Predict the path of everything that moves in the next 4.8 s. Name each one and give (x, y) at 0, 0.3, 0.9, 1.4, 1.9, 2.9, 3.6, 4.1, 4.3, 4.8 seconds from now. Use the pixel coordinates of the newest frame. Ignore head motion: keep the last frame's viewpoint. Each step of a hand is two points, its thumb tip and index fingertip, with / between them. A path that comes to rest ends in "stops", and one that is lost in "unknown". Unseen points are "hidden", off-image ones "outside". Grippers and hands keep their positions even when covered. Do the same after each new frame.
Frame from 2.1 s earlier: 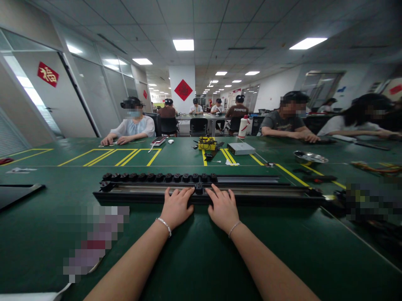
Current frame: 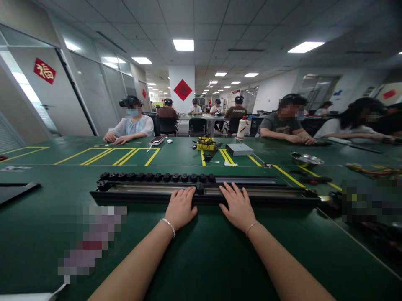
small black slider carriage with a round metal top: (200, 190) (201, 189) (202, 189) (202, 190) (203, 189) (205, 189) stops
left hand: (196, 206)/(197, 189) (196, 206)/(198, 189) (198, 204)/(199, 189) (201, 203)/(200, 190) (201, 203)/(201, 190) (201, 203)/(201, 190) (202, 203)/(203, 190) (203, 203)/(205, 189) (203, 204)/(205, 190) (206, 203)/(206, 191)

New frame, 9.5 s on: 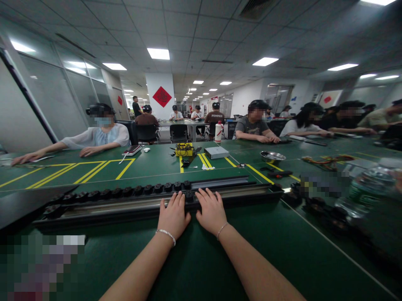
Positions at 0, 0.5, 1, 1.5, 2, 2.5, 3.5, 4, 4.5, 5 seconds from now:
right hand: (199, 210)/(195, 194) (199, 210)/(195, 194) (198, 210)/(196, 193) (203, 208)/(199, 191) (207, 207)/(203, 190) unknown

